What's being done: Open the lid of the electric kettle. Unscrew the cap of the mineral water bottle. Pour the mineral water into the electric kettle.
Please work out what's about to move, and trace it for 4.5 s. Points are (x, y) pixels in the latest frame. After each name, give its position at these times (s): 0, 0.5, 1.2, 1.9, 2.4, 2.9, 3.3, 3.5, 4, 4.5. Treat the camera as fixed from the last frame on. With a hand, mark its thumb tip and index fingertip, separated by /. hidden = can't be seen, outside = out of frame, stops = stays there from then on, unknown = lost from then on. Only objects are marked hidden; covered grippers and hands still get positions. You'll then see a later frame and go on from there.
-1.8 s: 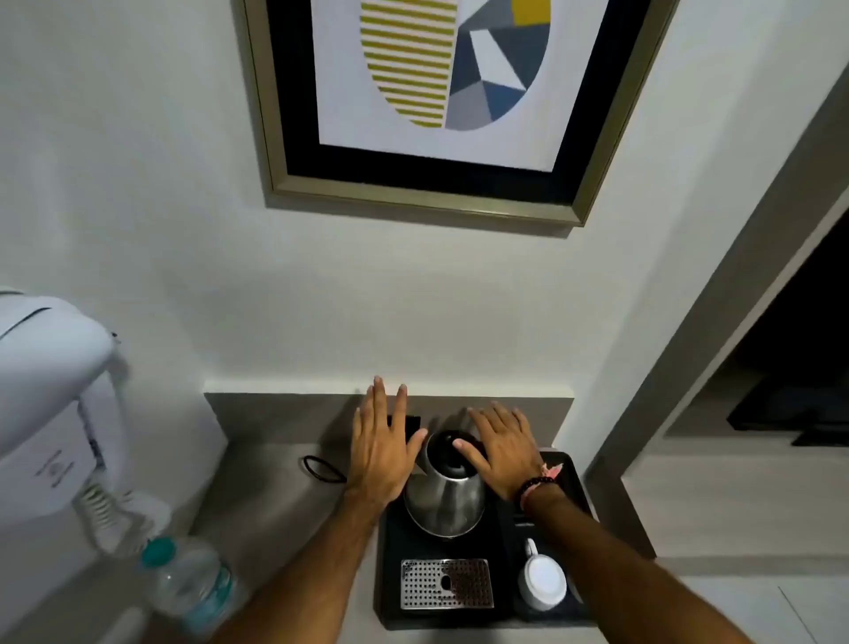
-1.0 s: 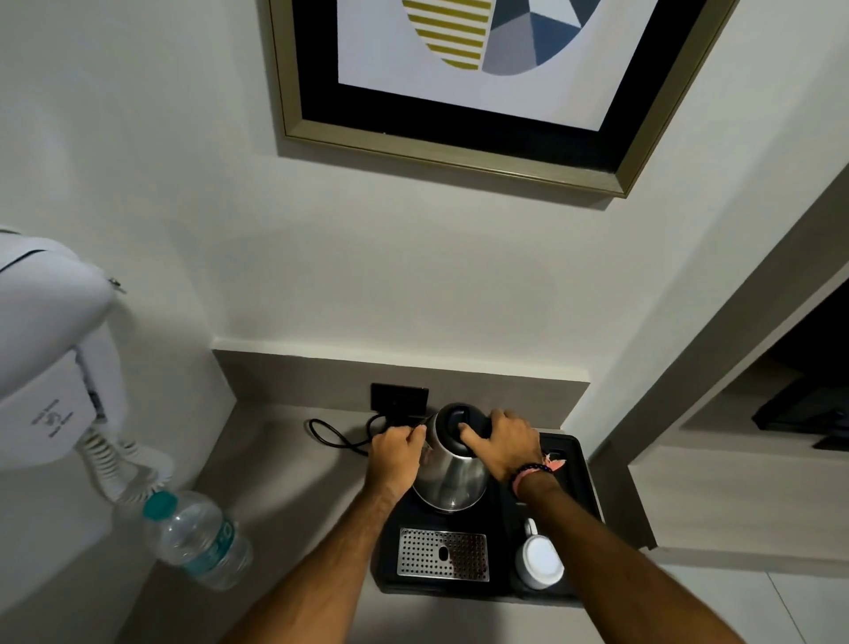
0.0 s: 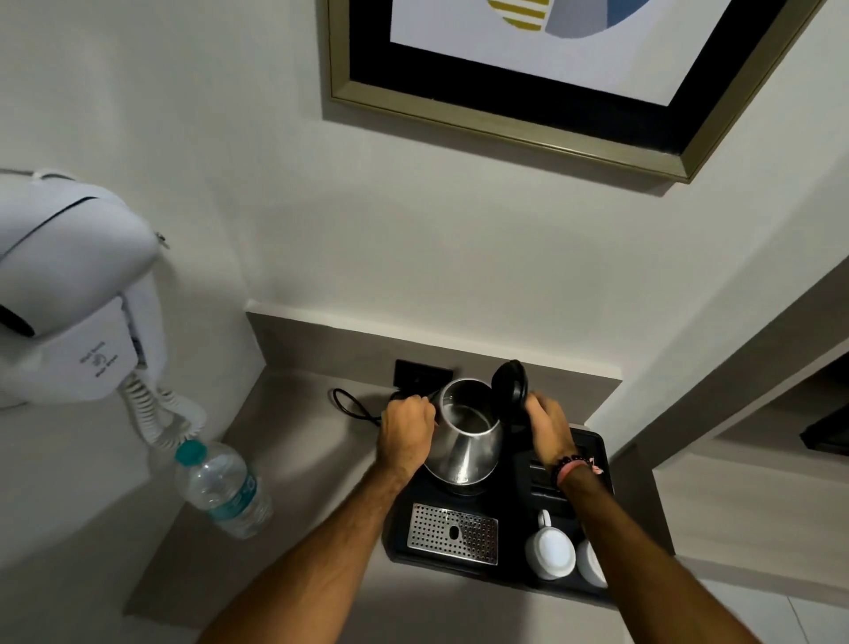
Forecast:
stainless steel electric kettle with black lid: (466, 434) (360, 436) (340, 462) stops
clear plastic water bottle with teal label: (224, 489) (224, 489) (224, 489) (225, 491) (218, 485) (218, 485) (217, 483) (219, 477) (264, 449) (265, 471)
teal bottle cap: (190, 453) (190, 453) (190, 453) (191, 449) (272, 497) (287, 538) stops
left hand: (422, 396)/(421, 420) (308, 416)/(312, 433) (283, 442)/(290, 477) (208, 460)/(180, 448) (284, 506)/(263, 489) (292, 553)/(276, 534) (264, 485)/(193, 473) (258, 465)/(193, 456) (272, 487)/(262, 430) (257, 509)/(257, 457)
right hand: (521, 396)/(517, 416) (402, 387)/(399, 404) (366, 406)/(363, 406) (375, 412)/(385, 381) (374, 415)/(387, 382) stops

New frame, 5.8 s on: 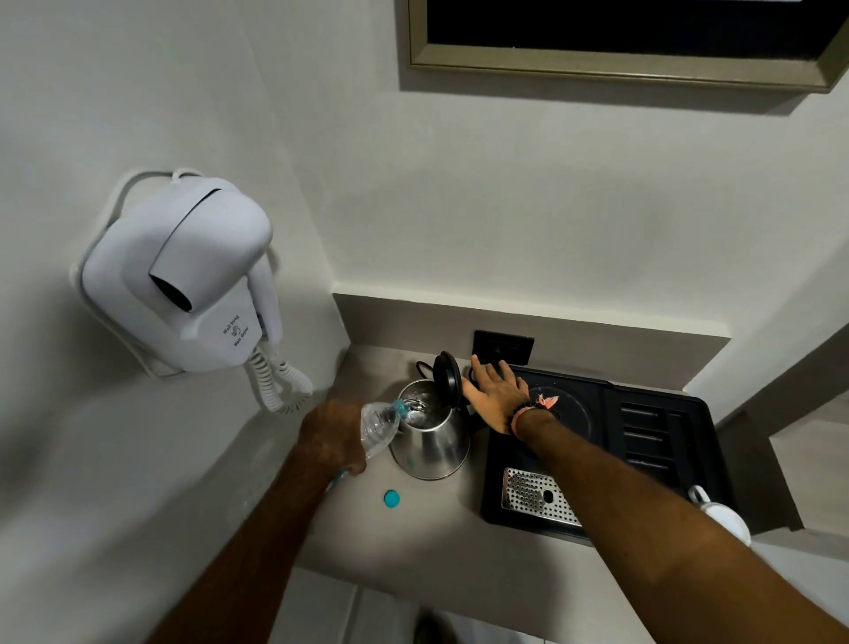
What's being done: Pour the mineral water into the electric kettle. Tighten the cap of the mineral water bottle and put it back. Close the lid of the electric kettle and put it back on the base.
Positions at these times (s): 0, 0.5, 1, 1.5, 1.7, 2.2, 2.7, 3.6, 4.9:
clear plastic water bottle with teal label: (365, 436) (354, 434) (323, 440) stops
teal bottle cap: (391, 498) (391, 498) (391, 498) (391, 498) (391, 497) (386, 467) (302, 403) stops
left hand: (364, 468)/(355, 422) (378, 459)/(350, 406) (355, 438)/(296, 417) (382, 510)/(355, 509) (395, 507)/(388, 490) (390, 479)/(384, 464) (313, 406)/(301, 400) (337, 410)/(326, 391) (396, 396)/(400, 404)
right hand: (461, 379)/(476, 355) (461, 379)/(475, 356) (461, 379)/(476, 357) (463, 381)/(475, 360) (462, 380)/(475, 359) (461, 381)/(473, 358) (461, 380)/(471, 355) (422, 399)/(430, 360) (456, 407)/(456, 386)

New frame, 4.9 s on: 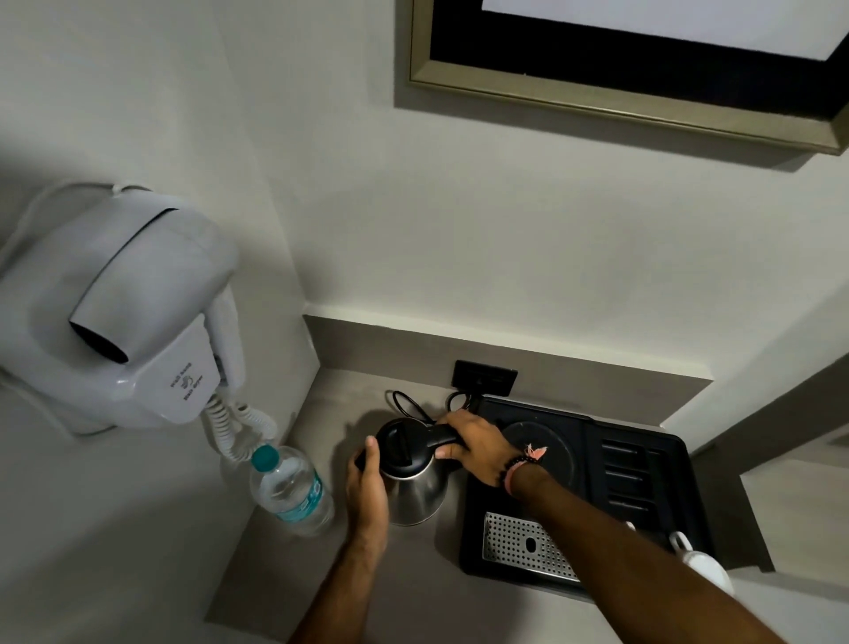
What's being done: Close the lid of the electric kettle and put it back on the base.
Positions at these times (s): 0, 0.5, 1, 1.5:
stainless steel electric kettle with black lid: (411, 471) (438, 456) (542, 443) (558, 456)
left hand: (373, 440)/(376, 444) (413, 415)/(407, 417) (531, 395)/(511, 397) (557, 408)/(534, 406)
right hand: (438, 452)/(437, 427) (469, 438)/(469, 418) (586, 429)/(588, 409) (605, 444)/(606, 428)

